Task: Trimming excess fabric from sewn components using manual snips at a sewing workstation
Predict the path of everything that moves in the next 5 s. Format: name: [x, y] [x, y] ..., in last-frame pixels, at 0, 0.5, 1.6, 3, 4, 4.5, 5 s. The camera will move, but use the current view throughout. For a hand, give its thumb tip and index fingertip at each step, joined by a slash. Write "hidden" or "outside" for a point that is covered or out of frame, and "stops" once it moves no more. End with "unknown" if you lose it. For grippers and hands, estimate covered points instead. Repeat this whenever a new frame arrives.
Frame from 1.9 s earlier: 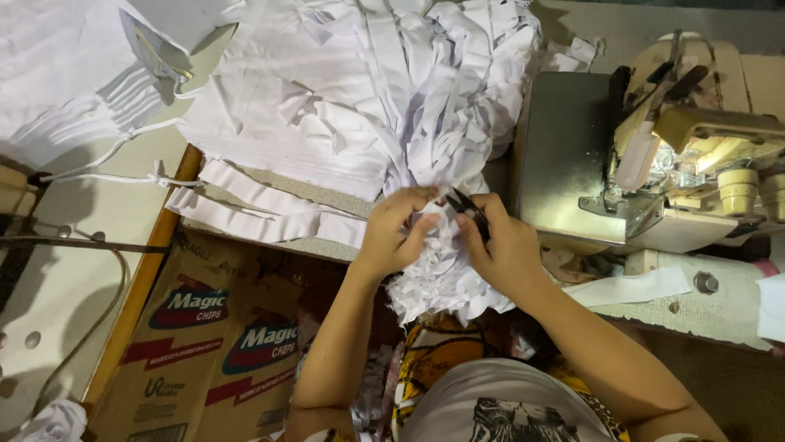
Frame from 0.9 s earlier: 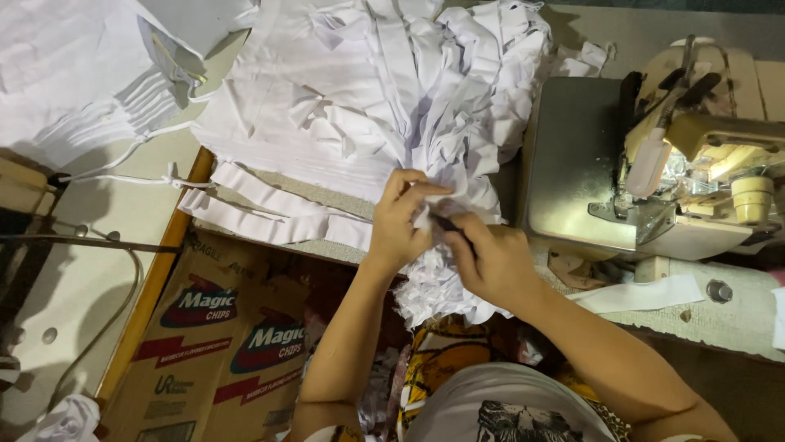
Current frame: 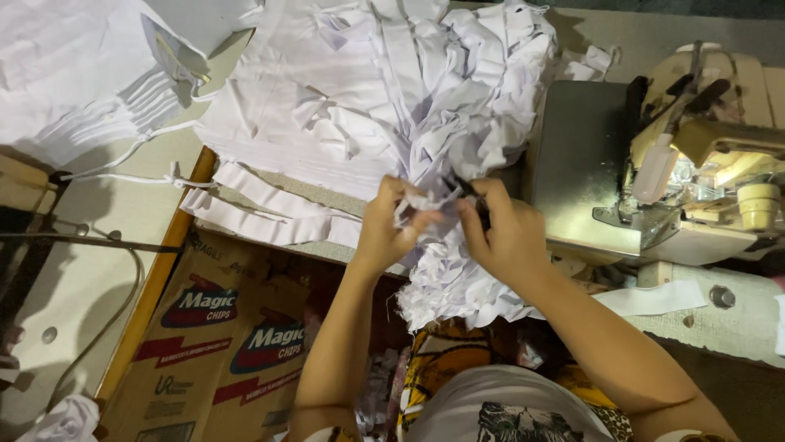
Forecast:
black thread snips: [467, 193] [501, 183] [483, 189] [480, 173] [487, 167] [494, 182] [486, 167]
bunch of sewn white fabric strips: [466, 103] [470, 102] [478, 96] stops
wad of white fabric trimmings: [410, 209] [412, 201] [409, 189] [445, 183] [449, 181] [411, 181] [436, 185]
left hand: [432, 210]/[414, 194] [448, 183]/[451, 179] [441, 169]/[439, 169] [467, 173]/[462, 174] [469, 180]/[458, 175] [429, 176]/[431, 167] [458, 186]/[456, 169]
right hand: [460, 206]/[472, 192] [490, 200]/[493, 189] [476, 207]/[479, 195] [475, 188]/[484, 179] [479, 181]/[489, 173] [483, 198]/[487, 188] [476, 181]/[489, 173]

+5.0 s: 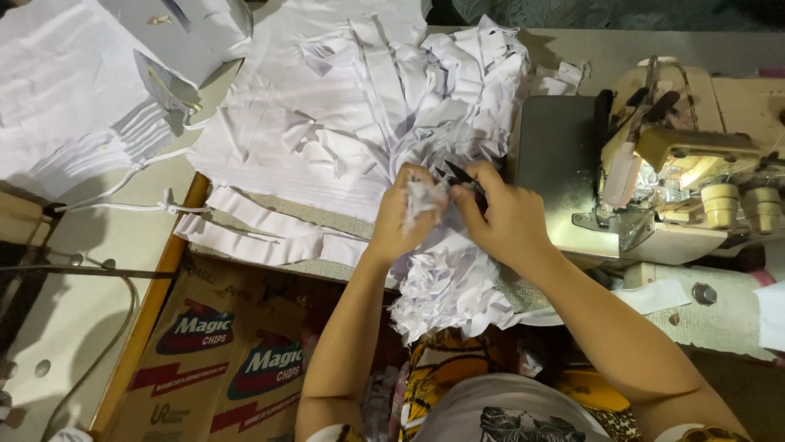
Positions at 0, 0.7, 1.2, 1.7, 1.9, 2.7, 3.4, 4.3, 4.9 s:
black thread snips: [464, 179] [477, 193] [475, 182] [474, 182] [477, 178] [483, 196] [465, 188] [461, 193] [470, 177]
wad of white fabric trimmings: [420, 199] [407, 194] [406, 196] [412, 198] [412, 199] [395, 197] [438, 193] [396, 194] [423, 192]
left hand: [440, 198]/[437, 183] [435, 181]/[414, 188] [438, 181]/[412, 195] [431, 193]/[428, 179] [429, 200]/[430, 184] [426, 186]/[426, 184] [451, 193]/[443, 186] [426, 180]/[425, 180] [456, 202]/[437, 169]
right hand: [455, 193]/[468, 185] [472, 206]/[476, 198] [467, 191]/[478, 186] [468, 197]/[476, 190] [467, 190]/[476, 183] [476, 211]/[479, 197] [462, 201]/[471, 183] [457, 210]/[467, 195] [463, 192]/[479, 181]

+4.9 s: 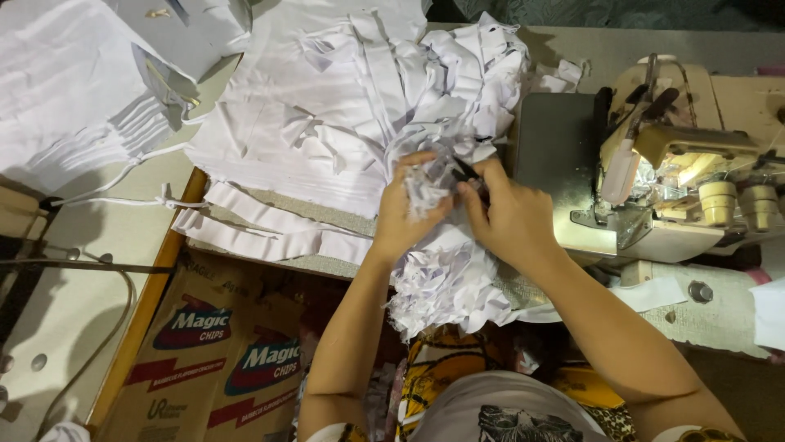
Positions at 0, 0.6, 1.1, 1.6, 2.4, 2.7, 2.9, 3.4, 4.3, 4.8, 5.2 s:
black thread snips: [469, 174] [481, 184] [461, 176] [488, 176] [457, 184] [493, 161] [473, 174] [465, 166] [469, 161] [469, 152] [465, 152]
wad of white fabric trimmings: [422, 189] [395, 195] [426, 186] [394, 197] [431, 186] [402, 188] [401, 194] [429, 178] [395, 186] [435, 162] [423, 162]
left hand: [455, 199]/[436, 166] [426, 182]/[415, 165] [451, 198]/[437, 178] [426, 192]/[415, 177] [457, 183]/[441, 182] [439, 179]/[432, 171] [435, 182]/[427, 177] [451, 188]/[440, 172] [433, 180]/[415, 176] [463, 178]/[443, 138] [446, 171]/[437, 145]
right hand: [462, 189]/[478, 178] [475, 197]/[480, 186] [459, 193]/[468, 178] [475, 185]/[483, 173] [457, 197]/[463, 185] [479, 178]/[487, 170] [472, 189]/[477, 180] [463, 180]/[473, 168] [467, 171]/[472, 162] [464, 164]/[473, 153] [465, 160]/[471, 153]

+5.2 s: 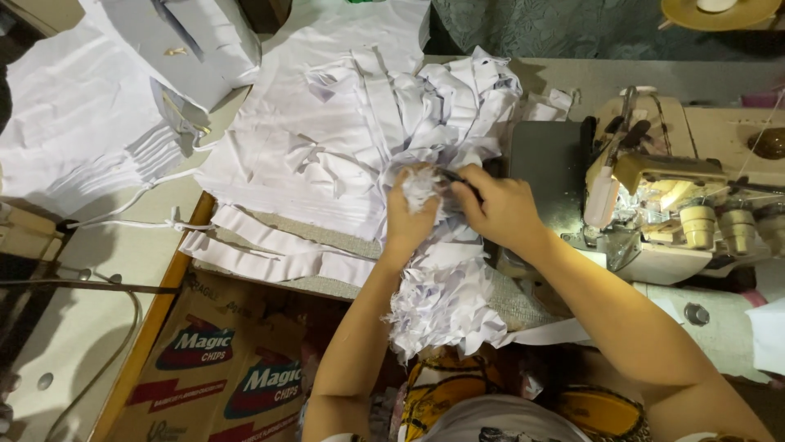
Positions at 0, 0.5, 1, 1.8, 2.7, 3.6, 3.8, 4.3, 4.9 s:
black thread snips: [456, 179] [460, 182] [460, 174] [459, 173] [471, 158] [448, 161] [451, 161] [478, 155] [463, 159]
wad of white fabric trimmings: [418, 188] [393, 199] [433, 186] [396, 199] [403, 185] [416, 183] [428, 176] [394, 181] [411, 181]
left hand: [439, 196]/[431, 172] [431, 195]/[420, 191] [450, 198]/[440, 170] [424, 194]/[417, 191] [430, 174]/[421, 171] [438, 188]/[429, 162] [448, 188]/[442, 161] [424, 171]/[412, 165] [444, 185]/[425, 166]
right hand: [456, 187]/[462, 180] [457, 193]/[460, 181] [455, 187]/[463, 174] [457, 185]/[463, 174] [456, 172]/[461, 161] [450, 174]/[458, 161] [450, 179]/[458, 163] [468, 165]/[474, 157] [456, 171]/[464, 158]

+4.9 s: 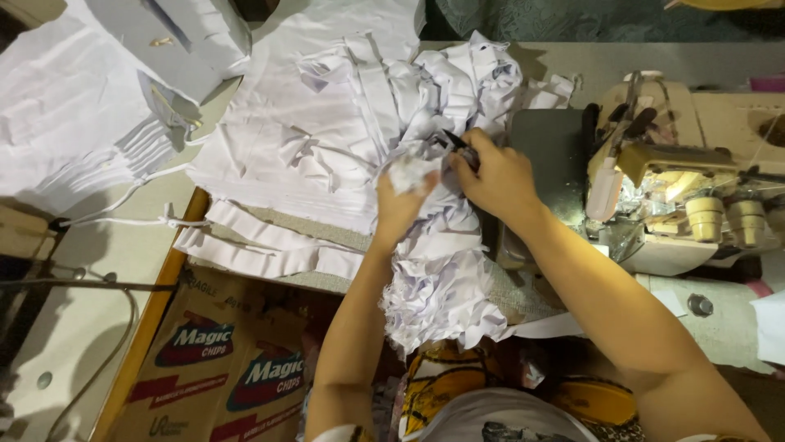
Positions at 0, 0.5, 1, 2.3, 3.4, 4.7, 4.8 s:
black thread snips: [461, 147] [462, 141] [464, 149] [457, 147] [476, 143] [475, 168] [466, 175]
wad of white fabric trimmings: [408, 172] [413, 162] [398, 175] [424, 165] [393, 167] hidden hidden
left hand: [442, 175]/[422, 156] [436, 168]/[428, 151] [417, 169]/[418, 161] [453, 170]/[436, 146] [420, 150]/[418, 146] [410, 173]/[402, 190] [408, 172]/[402, 189]
right hand: [454, 161]/[463, 147] [462, 153]/[466, 143] [460, 162]/[470, 149] [458, 161]/[468, 148] [468, 158]/[475, 140] [459, 176]/[472, 163] [453, 192]/[464, 177]

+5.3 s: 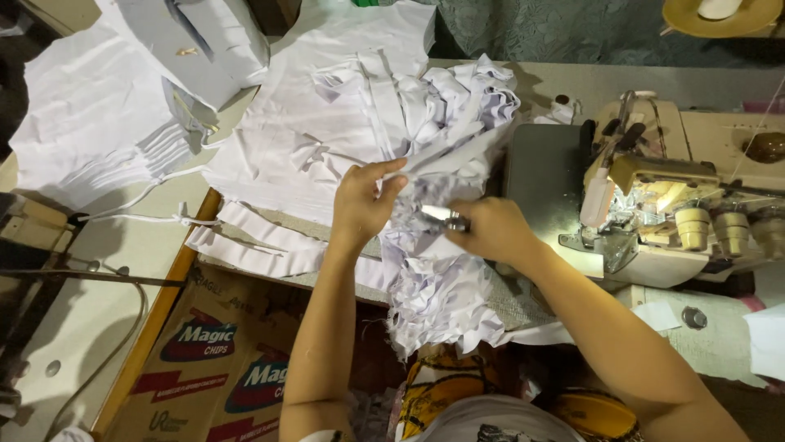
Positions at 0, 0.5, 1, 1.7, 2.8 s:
black thread snips: [443, 217] [476, 144] [447, 190] [455, 178] [474, 154]
bunch of sewn white fabric strips: [448, 123] [438, 110] [438, 125] [442, 123] [441, 118]
left hand: [404, 182]/[404, 165] [389, 152]/[393, 156] [410, 176]/[408, 179] [438, 191]/[444, 177] [451, 174]/[441, 153]
right hand: [446, 232]/[448, 214] [471, 160]/[487, 157] [444, 209]/[457, 198] [452, 198]/[467, 184] [466, 168]/[481, 162]

